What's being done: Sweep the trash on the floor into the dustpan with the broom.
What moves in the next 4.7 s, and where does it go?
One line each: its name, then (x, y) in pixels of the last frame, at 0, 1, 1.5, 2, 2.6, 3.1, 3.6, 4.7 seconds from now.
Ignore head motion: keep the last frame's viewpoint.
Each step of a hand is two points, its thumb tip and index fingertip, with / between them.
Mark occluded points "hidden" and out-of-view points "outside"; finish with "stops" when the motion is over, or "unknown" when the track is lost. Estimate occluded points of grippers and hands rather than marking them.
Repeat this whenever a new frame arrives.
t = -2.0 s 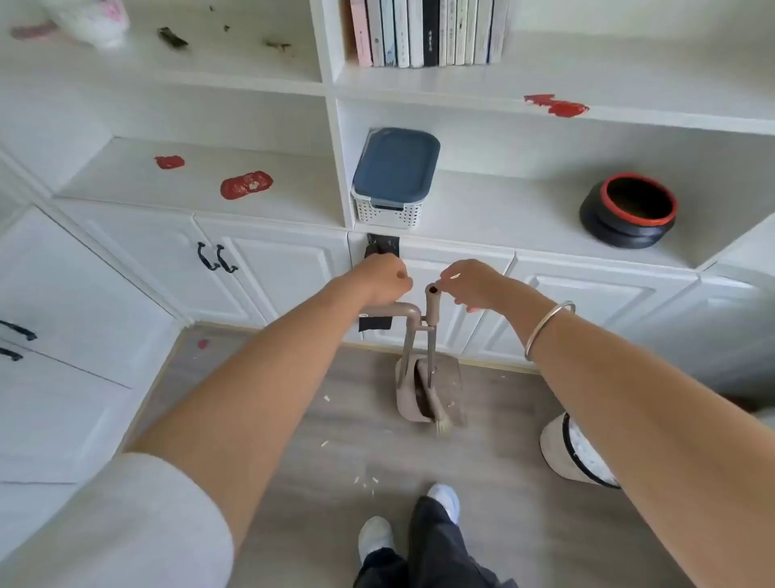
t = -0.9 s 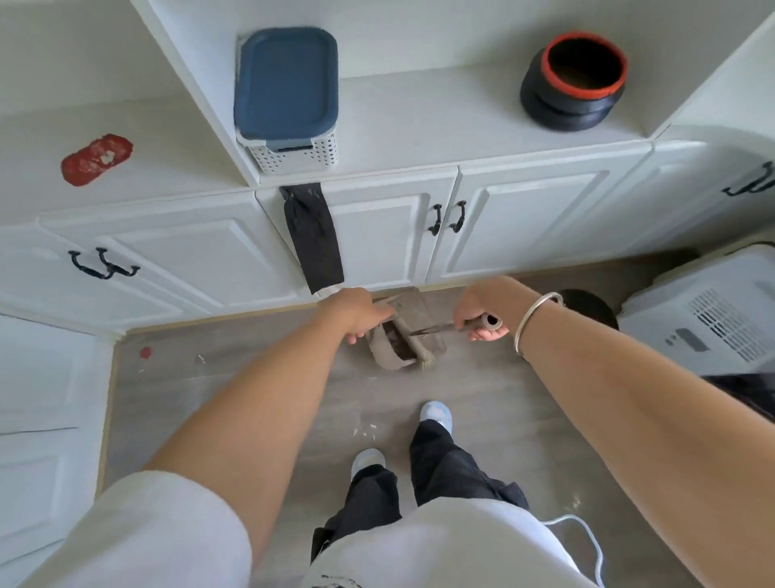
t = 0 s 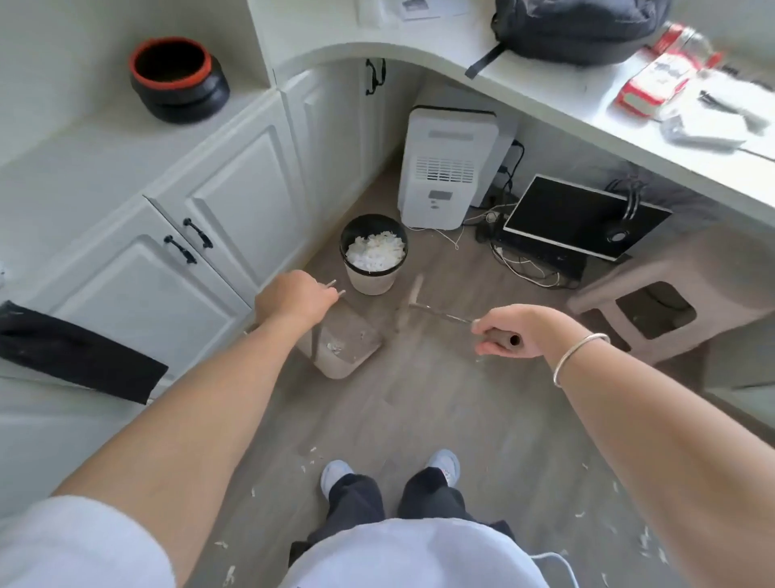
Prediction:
beige long-handled broom: (442, 314) (568, 375) (592, 358) (575, 399) (550, 372) (539, 368) (524, 346) (759, 546)
beige long-handled dustpan: (339, 339) (464, 308) (466, 318) (483, 341) (487, 340) (464, 332) (461, 319) (707, 437)
left hand: (327, 292)/(315, 308) (459, 267)/(444, 276) (472, 273)/(444, 273) (478, 291)/(447, 296) (480, 290)/(452, 294) (444, 286)/(415, 291) (458, 267)/(428, 274) outside/(729, 385)
right hand: (475, 337)/(478, 336) (632, 429)/(630, 437) (660, 417)/(661, 433) (599, 455)/(593, 460) (621, 415)/(619, 425) (571, 413)/(563, 424) (581, 392)/(574, 399) outside

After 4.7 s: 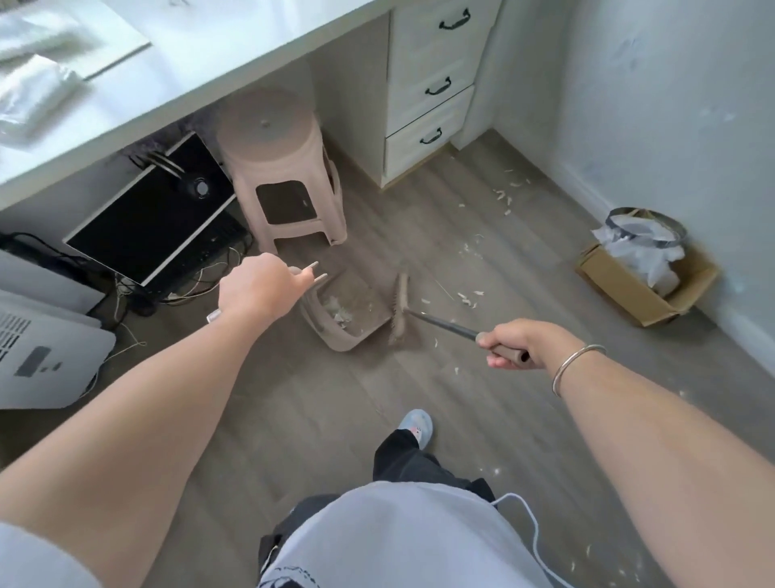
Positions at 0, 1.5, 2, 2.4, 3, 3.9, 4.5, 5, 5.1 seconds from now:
beige long-handled broom: (434, 321) (529, 354) (489, 341) (480, 301) (506, 220) (560, 125) (602, 78) (581, 86) (577, 84)
beige long-handled dustpan: (344, 310) (407, 251) (419, 255) (401, 231) (434, 175) (477, 90) (519, 74) (529, 75) (530, 74)
left hand: (311, 265)/(287, 290) (411, 206)/(377, 211) (415, 208)/(377, 212) (395, 185)/(357, 193) (418, 124)/(388, 140) (470, 40)/(442, 48) (487, 39)/(466, 47) (493, 37)/(477, 49) (493, 35)/(476, 48)
right hand: (481, 347)/(488, 351) (543, 395)/(541, 397) (493, 372)/(487, 373) (483, 334)/(480, 333) (510, 248)/(508, 249) (585, 145)/(589, 147) (632, 94)/(625, 108) (624, 97)/(625, 108) (620, 90)/(620, 105)

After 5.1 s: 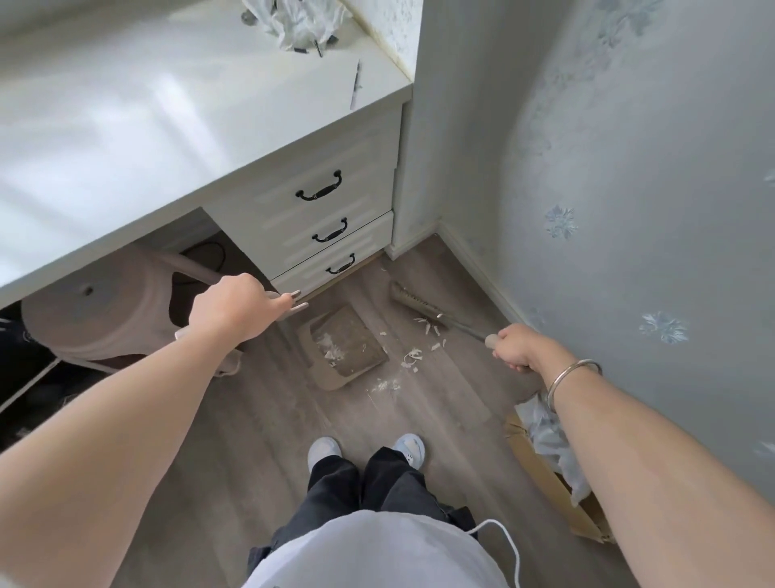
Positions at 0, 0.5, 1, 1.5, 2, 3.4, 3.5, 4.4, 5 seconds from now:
beige long-handled broom: (444, 319) (413, 294) (408, 329) (428, 286) (415, 275) (390, 425) (402, 417) (441, 431) (341, 440)
beige long-handled dustpan: (341, 347) (313, 352) (303, 369) (302, 359) (321, 341) (223, 482) (229, 490) (295, 488) (268, 499)
pile of white paper scraps: (418, 346) (410, 354) (410, 354) (410, 354) (410, 354) (410, 354) (410, 354) (410, 354) (274, 490)
left hand: (284, 297)/(254, 320) (237, 326)/(211, 359) (233, 338)/(207, 369) (236, 328)/(208, 362) (239, 332)/(214, 364) (159, 433)/(122, 456) (158, 441)/(115, 470) (217, 468)/(175, 504) (193, 477)/(151, 513)
right hand: (495, 347)/(497, 361) (457, 326)/(453, 334) (467, 350)/(468, 353) (477, 315)/(479, 333) (469, 298)/(469, 308) (463, 471)/(470, 491) (470, 465)/(472, 489) (472, 487)/(471, 495) (403, 466)/(406, 472)

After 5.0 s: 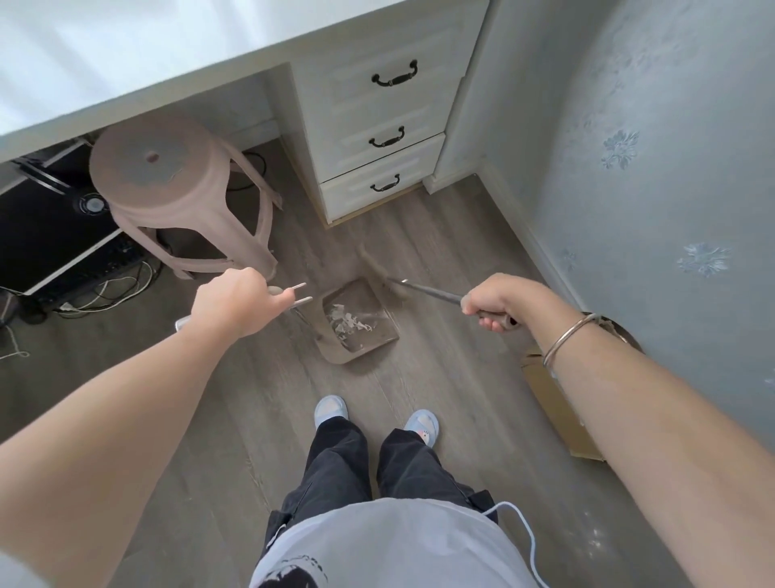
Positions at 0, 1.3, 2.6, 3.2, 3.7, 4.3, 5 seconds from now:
beige long-handled broom: (414, 286) (416, 310) (418, 316) (377, 377) (410, 558) outside outside
beige long-handled dustpan: (350, 320) (290, 348) (301, 343) (270, 316) (349, 417) outside outside
pile of white paper scraps: (350, 321) (287, 346) (300, 342) (267, 314) (349, 417) outside outside
left hand: (288, 288)/(251, 310) (214, 331)/(179, 363) (234, 314)/(199, 349) (233, 260)/(196, 281) (353, 356)/(304, 357) outside outside/(411, 579)
right hand: (470, 314)/(474, 316) (447, 342)/(446, 342) (457, 348)/(462, 351) (387, 427)/(399, 431) outside outside outside

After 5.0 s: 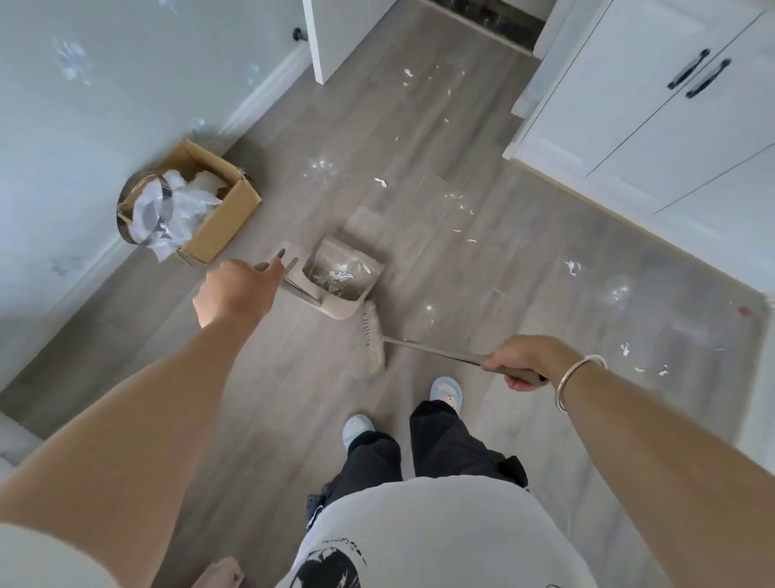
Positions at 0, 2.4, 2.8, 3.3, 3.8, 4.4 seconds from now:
beige long-handled broom: (418, 347) (409, 215) (442, 128) (474, 148) (413, 84) (356, 9)
beige long-handled dustpan: (335, 278) (299, 149) (324, 96) (356, 47) (345, 7) outside
pile of white paper scraps: (337, 279) (296, 151) (322, 96) (355, 46) (342, 6) outside
left hand: (276, 259)/(264, 298) (240, 103)/(211, 127) (274, 56)/(250, 78) (306, 2)/(280, 22) outside outside
right hand: (490, 369)/(500, 373) (413, 238)/(412, 229) (460, 162)/(455, 163) (482, 176)/(482, 170) (436, 113)/(437, 112) (393, 30)/(398, 21)

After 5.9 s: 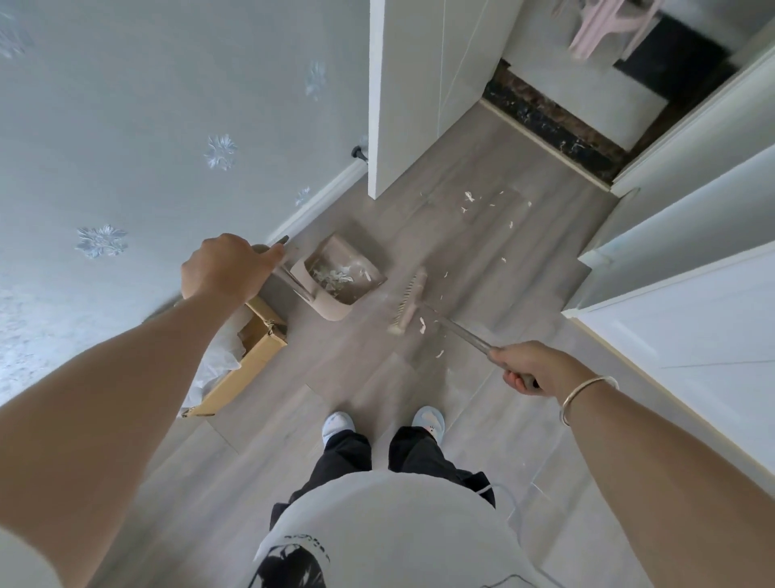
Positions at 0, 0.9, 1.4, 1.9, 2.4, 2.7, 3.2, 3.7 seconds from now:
beige long-handled broom: (446, 323) (444, 325) (375, 315) (400, 299) (452, 324) (494, 310) (538, 267) (537, 287)
beige long-handled dustpan: (335, 276) (342, 278) (327, 228) (318, 218) (345, 233) (378, 258) (429, 294) (447, 294)
pile of white paper scraps: (334, 275) (342, 278) (325, 232) (318, 219) (345, 233) (375, 259) (424, 293) (442, 296)
left hand: (278, 247)/(250, 280) (274, 240)/(252, 286) (255, 204)/(239, 248) (245, 189)/(231, 234) (288, 199)/(266, 239) (327, 222)/(298, 261) (367, 265)/(337, 298) (375, 279)/(351, 307)
right hand: (485, 358)/(494, 365) (489, 363)/(484, 368) (418, 345)/(414, 360) (448, 334)/(444, 337) (490, 366)/(489, 380) (541, 350)/(541, 357) (593, 302)/(600, 322) (564, 333)/(567, 341)

